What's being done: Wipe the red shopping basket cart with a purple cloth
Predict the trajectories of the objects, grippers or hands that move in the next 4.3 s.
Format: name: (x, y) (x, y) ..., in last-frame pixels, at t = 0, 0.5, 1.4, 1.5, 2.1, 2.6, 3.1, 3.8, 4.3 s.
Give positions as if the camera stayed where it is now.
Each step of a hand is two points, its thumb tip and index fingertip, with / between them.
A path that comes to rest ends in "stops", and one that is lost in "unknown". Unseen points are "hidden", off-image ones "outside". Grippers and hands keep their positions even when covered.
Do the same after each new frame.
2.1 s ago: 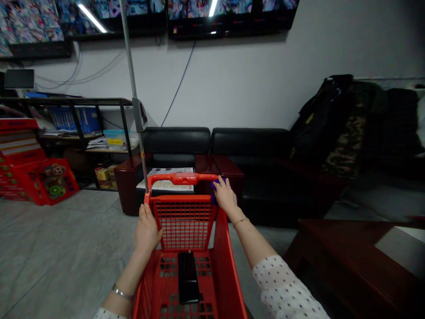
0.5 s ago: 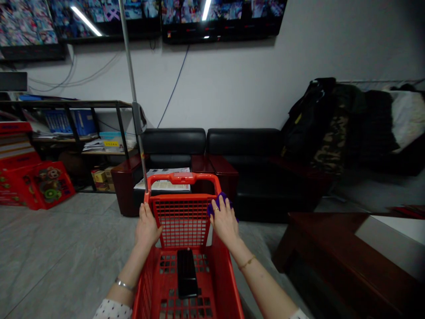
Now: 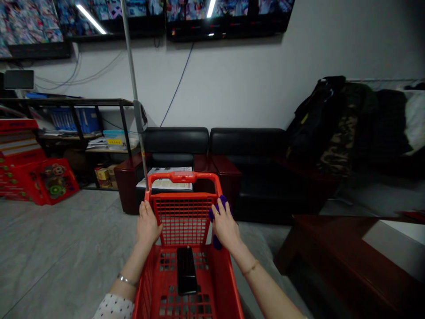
purple cloth: (218, 217) (218, 221) (204, 197) (188, 196) (191, 198) (200, 189) (192, 176) (183, 173) (177, 188)
red shopping basket cart: (187, 246) (188, 248) (185, 244) (184, 244) (187, 245) (188, 245) (186, 238) (186, 239) (189, 244)
right hand: (217, 218)/(212, 204) (219, 223)/(213, 210) (184, 193)/(185, 189) (168, 196)/(169, 190) (169, 196)/(173, 190) (201, 182)/(205, 178) (175, 175)/(183, 169) (167, 180)/(167, 176) (164, 198)/(166, 191)

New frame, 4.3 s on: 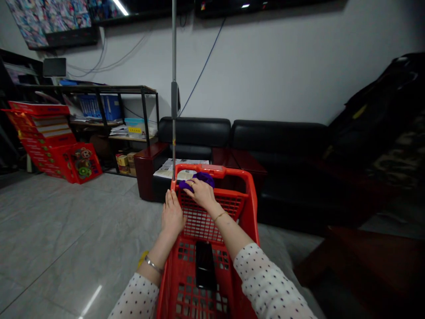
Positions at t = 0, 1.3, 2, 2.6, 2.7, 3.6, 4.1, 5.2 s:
purple cloth: (198, 182) (226, 191) (229, 190) (237, 194) (237, 193) (243, 196) (194, 213) (194, 235)
red shopping basket cart: (209, 241) (207, 244) (209, 256) (211, 259) (212, 259) (214, 256) (218, 254) (222, 253)
right hand: (185, 190)/(186, 183) (217, 190)/(221, 186) (222, 196)/(222, 187) (228, 199)/(230, 188) (228, 198)/(231, 189) (229, 196)/(231, 190) (192, 218)/(193, 207) (184, 240)/(185, 239)

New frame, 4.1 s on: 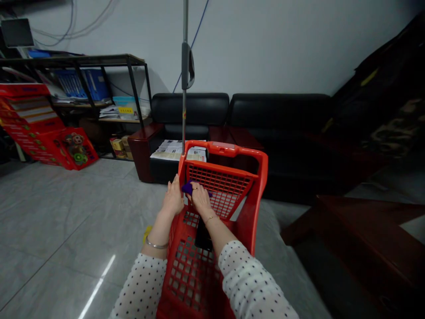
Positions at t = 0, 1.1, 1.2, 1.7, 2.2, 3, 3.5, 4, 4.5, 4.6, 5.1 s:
purple cloth: (191, 190) (192, 210) (189, 213) (188, 213) (189, 214) (189, 220) (189, 223) (191, 219) (202, 221) (196, 208) (191, 206)
black smartphone: (203, 236) (203, 236) (203, 236) (203, 236) (203, 236) (203, 236) (203, 236) (203, 236) (214, 237) (219, 225) (219, 232)
left hand: (182, 198)/(178, 174) (186, 201)/(178, 175) (187, 202)/(178, 176) (187, 201)/(178, 176) (189, 201)/(178, 176) (189, 201)/(179, 175) (189, 201)/(179, 176) stops
right hand: (189, 194)/(190, 184) (183, 214)/(184, 213) (183, 218)/(183, 219) (187, 222)/(185, 211) (185, 221)/(183, 217) unknown

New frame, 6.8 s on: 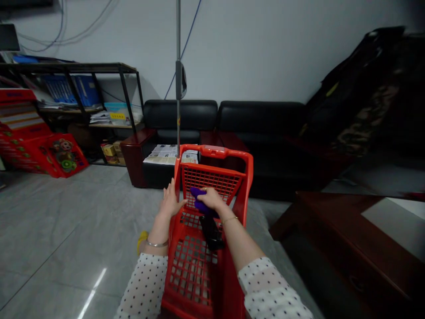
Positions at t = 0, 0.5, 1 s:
purple cloth: (201, 200) (203, 168) (227, 170)
red shopping basket cart: (206, 225) (207, 214) (208, 217)
right hand: (198, 199)/(197, 195) (195, 168)/(195, 161) (228, 173)/(223, 166)

